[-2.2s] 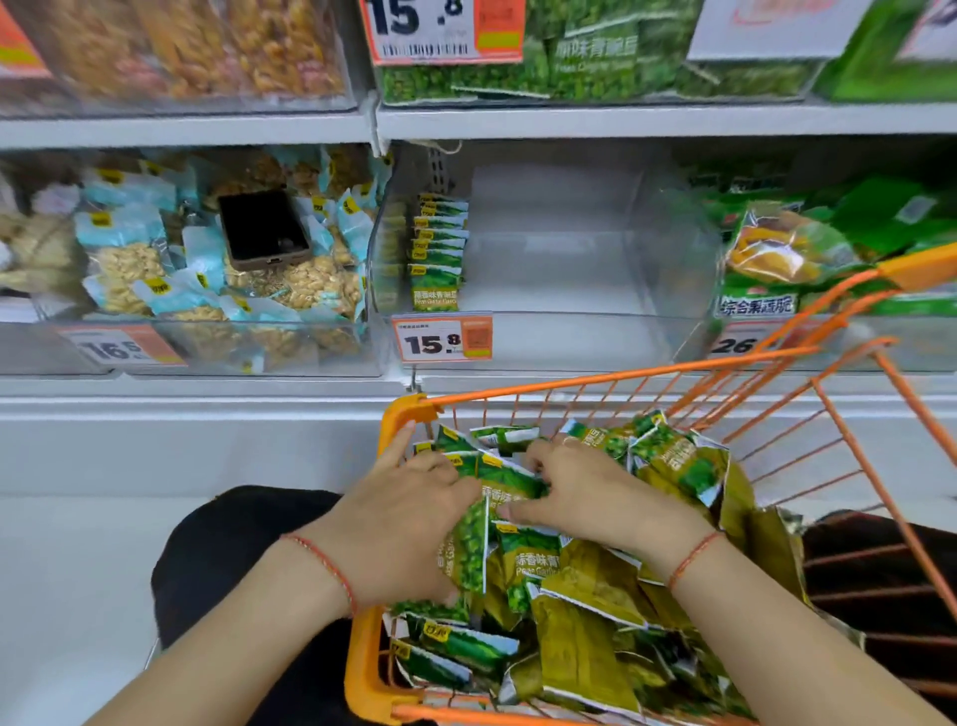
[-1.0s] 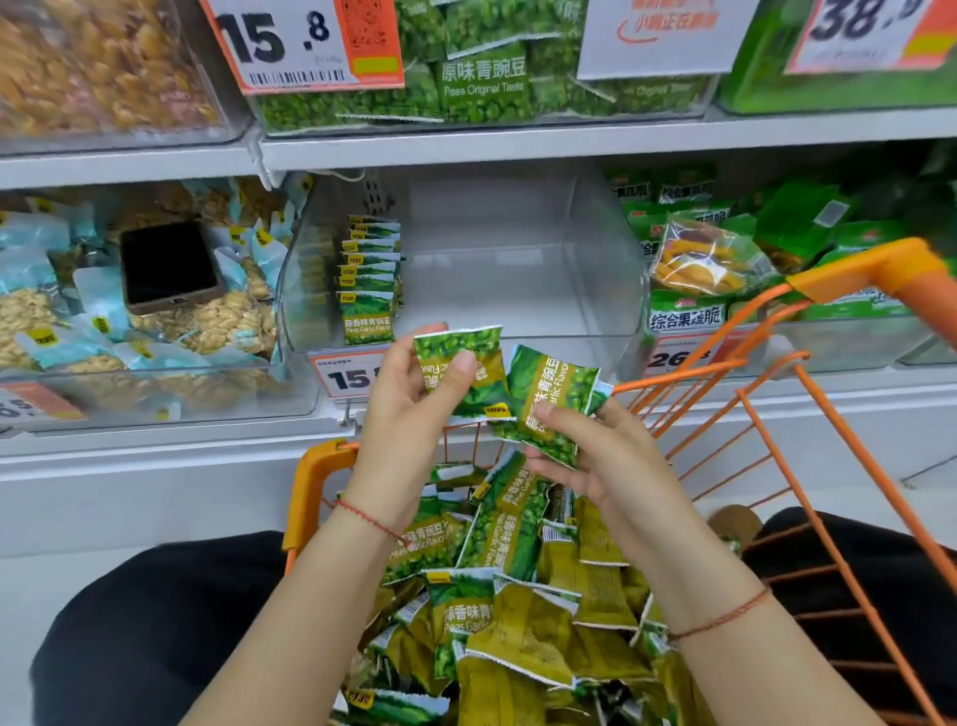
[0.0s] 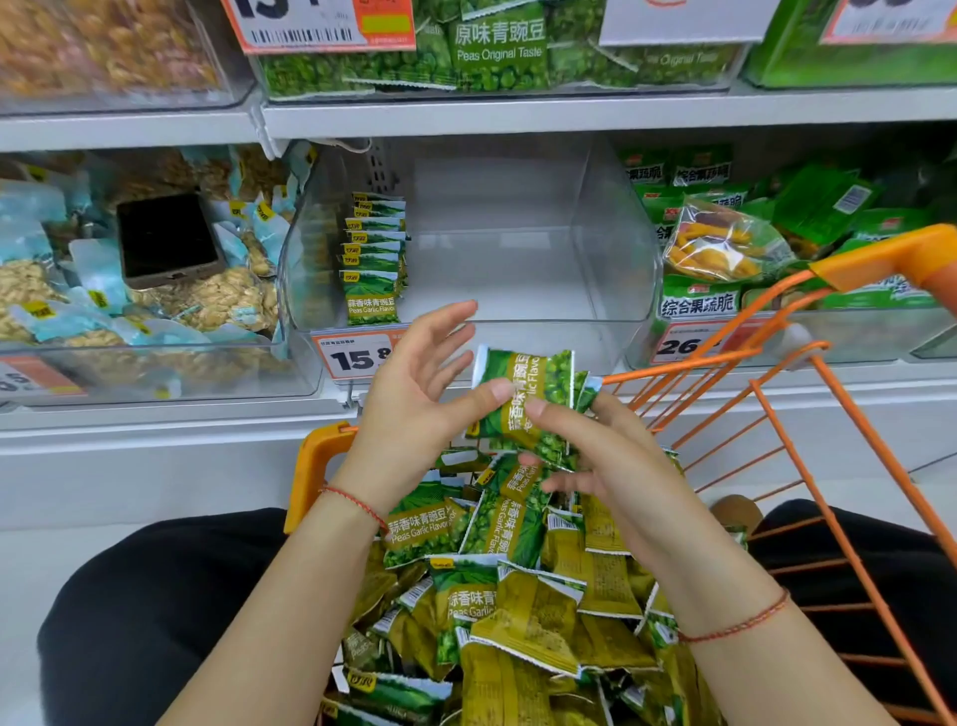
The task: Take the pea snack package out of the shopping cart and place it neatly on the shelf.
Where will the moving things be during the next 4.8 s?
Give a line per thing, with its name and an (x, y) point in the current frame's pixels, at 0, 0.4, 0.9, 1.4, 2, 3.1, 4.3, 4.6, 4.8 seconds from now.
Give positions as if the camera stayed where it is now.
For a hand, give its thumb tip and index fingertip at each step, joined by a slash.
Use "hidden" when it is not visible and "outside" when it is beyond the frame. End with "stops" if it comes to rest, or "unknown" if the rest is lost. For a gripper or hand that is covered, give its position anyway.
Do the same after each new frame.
green pea snack packet: (520, 394) (509, 385) (504, 429) (529, 368) (549, 386) (373, 308) (362, 306) stops
green pea snack packets: (565, 419) (568, 383) (562, 420) (583, 383) (587, 371) hidden hidden hidden hidden
left hand: (509, 388)/(481, 309) (524, 399)/(526, 370) (525, 452)/(522, 389) (525, 380)/(516, 337) (540, 399)/(543, 367) (226, 252)/(258, 238) (215, 273)/(248, 243) (227, 275)/(259, 248) (226, 278)/(258, 250)
right hand: (523, 401)/(541, 386) (527, 399)/(546, 377) (545, 374)/(527, 395) (563, 367)/(541, 362) (535, 397)/(544, 364) (358, 323)/(399, 299) (349, 326)/(383, 312) (353, 328)/(383, 317) (354, 327)/(390, 320)

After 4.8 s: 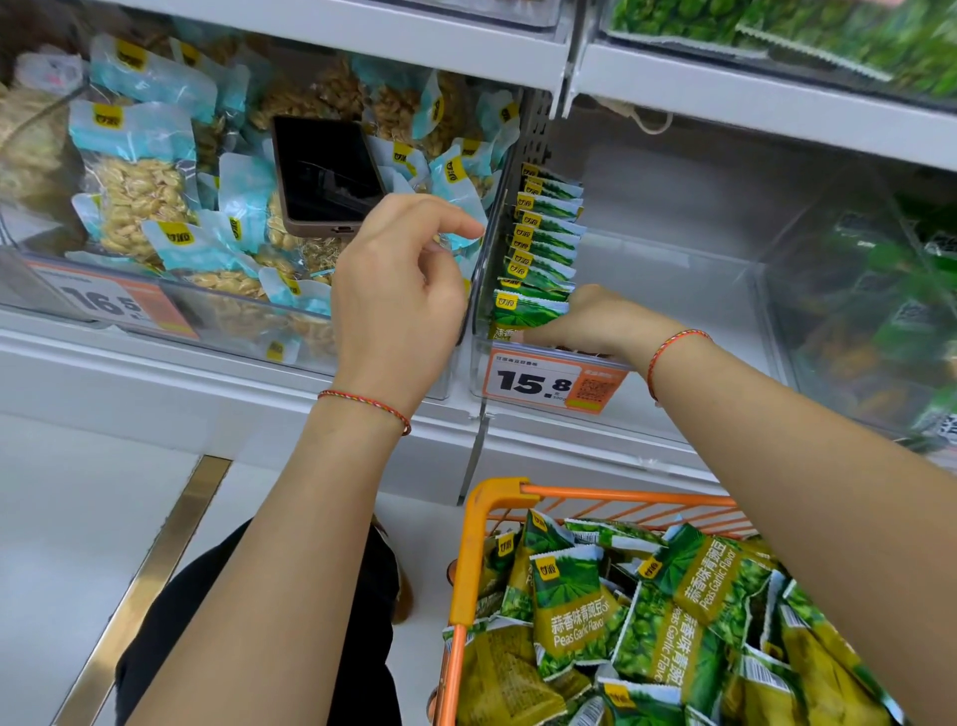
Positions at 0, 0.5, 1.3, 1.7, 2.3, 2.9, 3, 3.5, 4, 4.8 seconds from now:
stack of green pea snack packets: hidden hidden hidden outside (748, 632) (856, 549) (859, 560) (788, 545) (774, 492) (851, 603)
green pea snack packets: hidden hidden hidden hidden outside (877, 618) (882, 624) (851, 657) (816, 634) (945, 590)
left hand: (423, 254)/(471, 228) (429, 255)/(481, 231) outside outside (822, 711)/(737, 610) outside/(838, 513) (955, 620)/(832, 534) (793, 552)/(804, 548) (796, 510)/(774, 502) (878, 653)/(850, 587)
right hand: (512, 333)/(554, 334) (552, 321)/(578, 334) (896, 657)/(892, 603) outside/(880, 670) outside (883, 634)/(951, 597) (859, 651)/(910, 601) outside/(822, 557) (920, 652)/(797, 541) (906, 605)/(892, 560)

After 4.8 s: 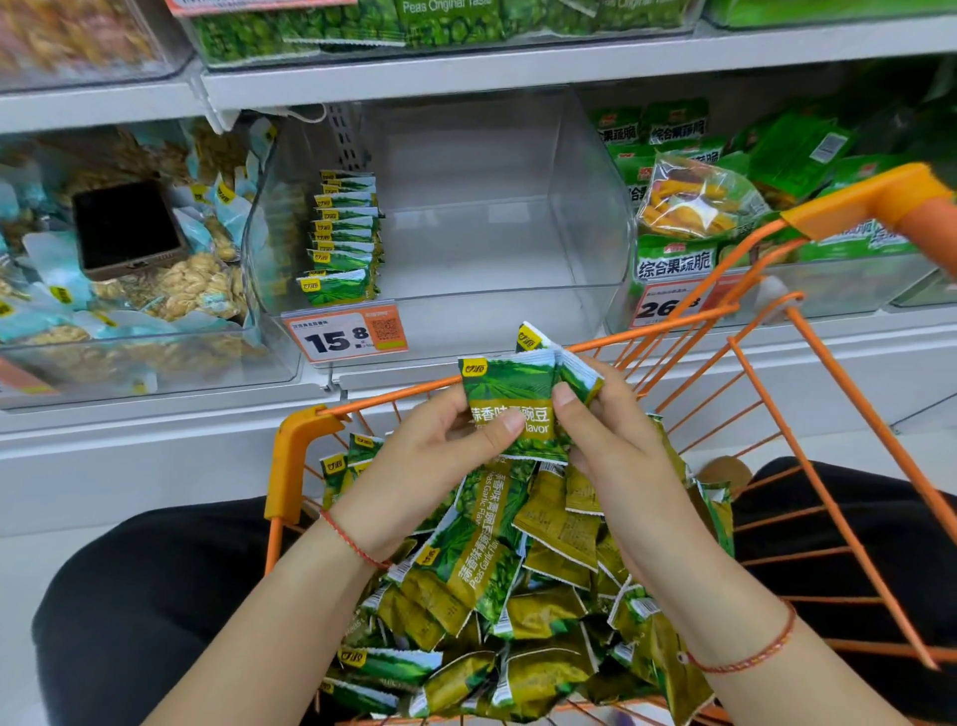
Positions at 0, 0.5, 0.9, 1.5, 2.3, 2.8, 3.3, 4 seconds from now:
stack of green pea snack packets: (517, 403) (521, 400) (501, 352) (360, 271) (336, 299) (335, 304) (325, 301) (311, 310)
green pea snack packets: (568, 371) (551, 372) (532, 322) hidden hidden hidden hidden hidden
left hand: (522, 424)/(532, 396) (520, 441)/(509, 381) (502, 378)/(502, 351) (309, 251)/(328, 245) (137, 225)/(152, 215) (140, 234)/(160, 222) (149, 235)/(170, 225) (168, 238)/(195, 233)
right hand: (548, 390)/(535, 364) (503, 443)/(525, 373) (479, 406)/(503, 329) (338, 294)/(346, 232) (335, 314)/(332, 291) (321, 294)/(365, 298) (317, 306)/(338, 280) (327, 297)/(323, 312)

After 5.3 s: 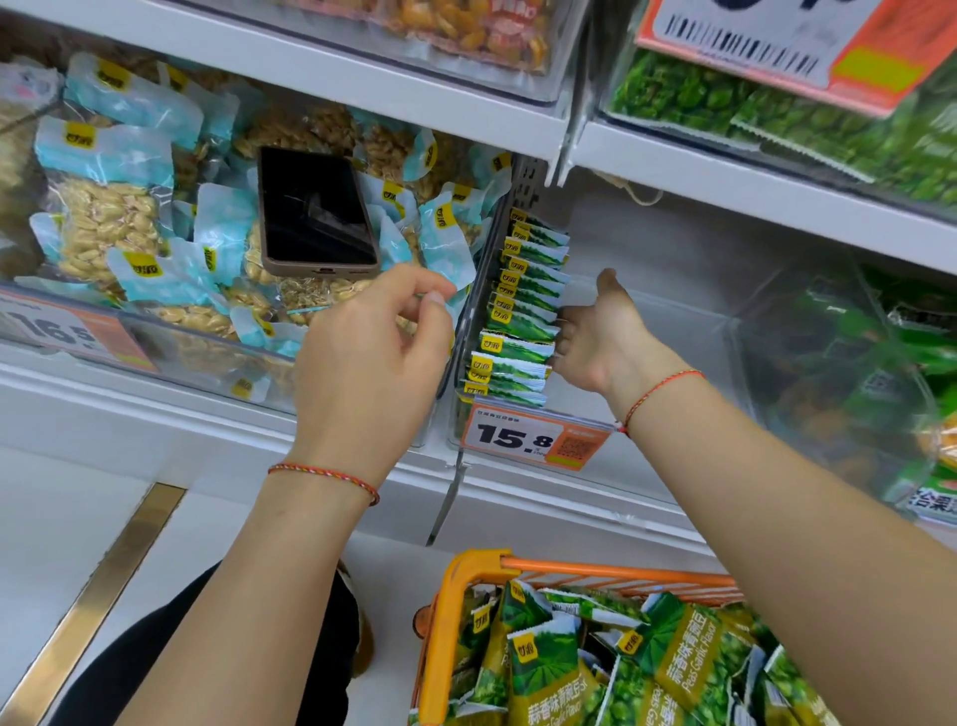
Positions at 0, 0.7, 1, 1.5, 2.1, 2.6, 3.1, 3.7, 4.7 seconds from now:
stack of green pea snack packets: hidden hidden (544, 671) (544, 671) (561, 673) (596, 665) (712, 621) (820, 618) (792, 635)
left hand: (428, 289)/(453, 289) (435, 280)/(460, 280) (433, 268)/(459, 266) (476, 366)/(510, 372) (627, 708)/(590, 589) (649, 657)/(634, 635) (845, 665)/(731, 541) (875, 721)/(798, 582) (818, 674)/(848, 621)
right hand: (603, 271)/(533, 302) (596, 212)/(521, 233) (613, 229)/(591, 249) (723, 507)/(701, 496) (628, 632)/(624, 576) outside/(879, 679) (868, 686)/(810, 658) (923, 652)/(809, 592) (868, 612)/(779, 582)

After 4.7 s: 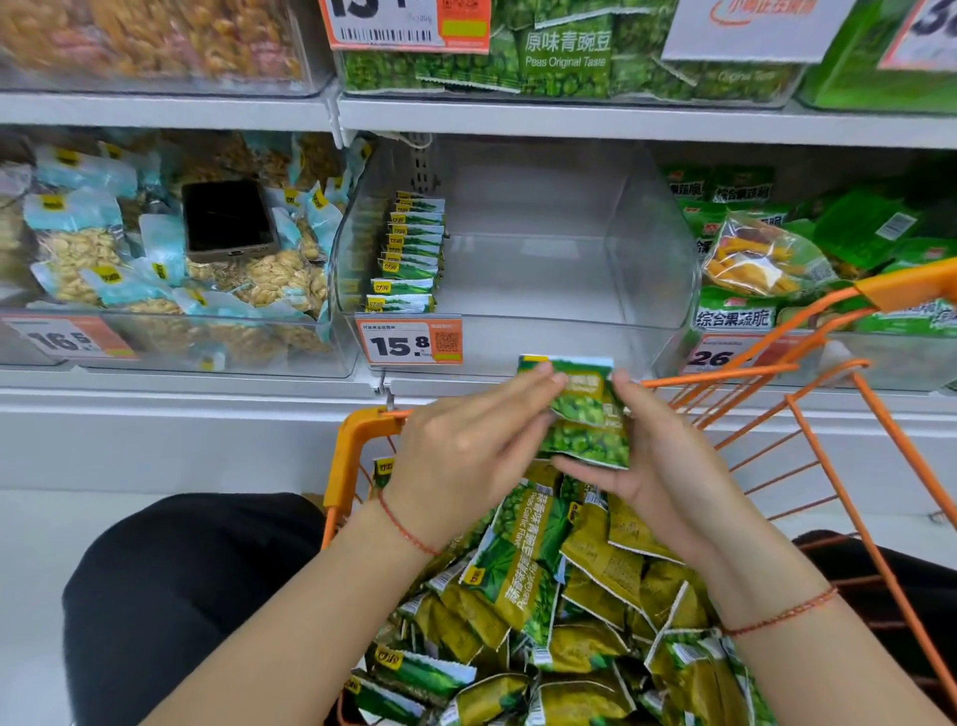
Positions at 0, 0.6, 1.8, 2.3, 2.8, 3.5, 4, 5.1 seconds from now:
stack of green pea snack packets: (577, 410) (593, 402) (568, 387) (514, 306) (500, 239) (479, 231) (478, 232) (464, 232)
left hand: (545, 402)/(557, 365) (550, 382)/(557, 377) (556, 403)/(557, 335) (502, 302)/(520, 310) (423, 273)/(409, 271) (411, 258)/(400, 265) (410, 259)/(403, 265) (430, 298)/(446, 296)
right hand: (603, 372)/(563, 378) (578, 374)/(585, 359) (549, 414)/(570, 353) (496, 332)/(503, 282) (477, 241)/(496, 224) (467, 240)/(476, 237) (469, 232)/(485, 230) (481, 258)/(481, 261)

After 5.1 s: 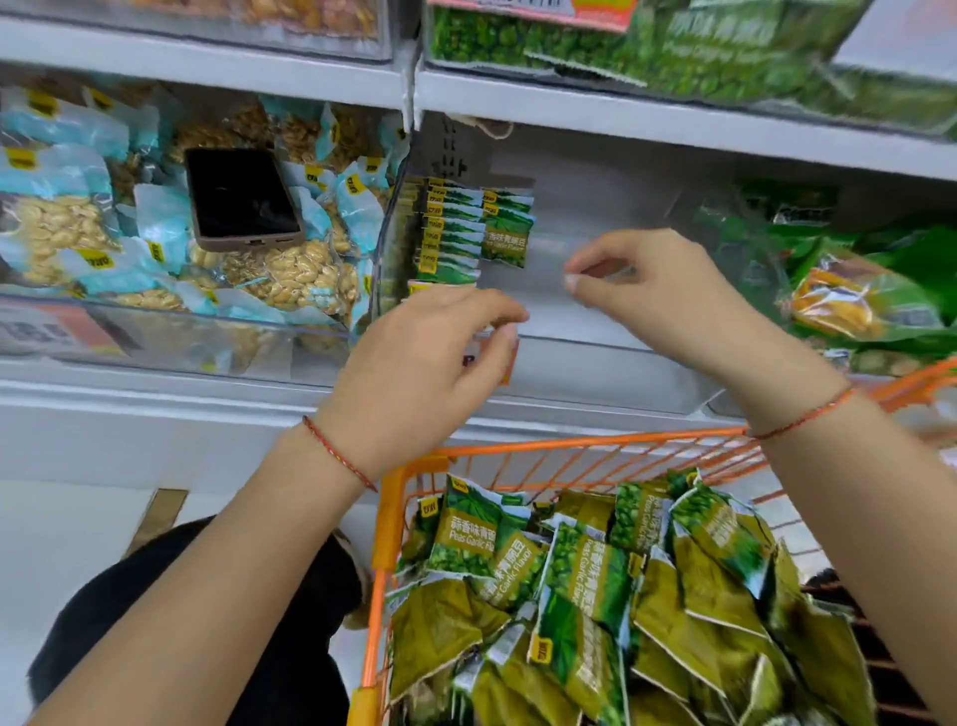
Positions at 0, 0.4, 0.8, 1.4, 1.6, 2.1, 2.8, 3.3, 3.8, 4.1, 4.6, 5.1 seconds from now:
green pea snack packet: (467, 530) (492, 559) (517, 532) (566, 480) (610, 462) (656, 498) (711, 500) (722, 485) (745, 494) (741, 490) (706, 377) (607, 263)
green pea snack packet: (576, 651) (576, 651) (554, 653) (688, 510) (684, 480) (702, 494) (656, 453) hidden hidden hidden hidden hidden
green pea snack packet: hidden hidden hidden (568, 703) (568, 703) (568, 703) (553, 672) (577, 549) (664, 464) (699, 478) (670, 379) (583, 261)
left hand: (510, 326)/(521, 321) (493, 496)/(475, 478) (520, 518)/(524, 449) (541, 460)/(531, 416) (584, 447)/(558, 382) (636, 478)/(620, 431) (511, 718)/(499, 617) (580, 538)/(561, 483) (669, 441)/(662, 395) (702, 435)/(636, 341) (666, 351)/(654, 316) (581, 238)/(540, 184)
right hand: (559, 275)/(558, 279) (594, 592)/(587, 543) outside/(564, 619) (690, 455)/(669, 453) (689, 478)/(696, 427) (714, 445)/(655, 431) (696, 491)/(677, 433) (715, 495)/(691, 436) (704, 482)/(687, 419) (716, 460)/(673, 429) (688, 363)/(657, 327) (574, 249)/(550, 244)

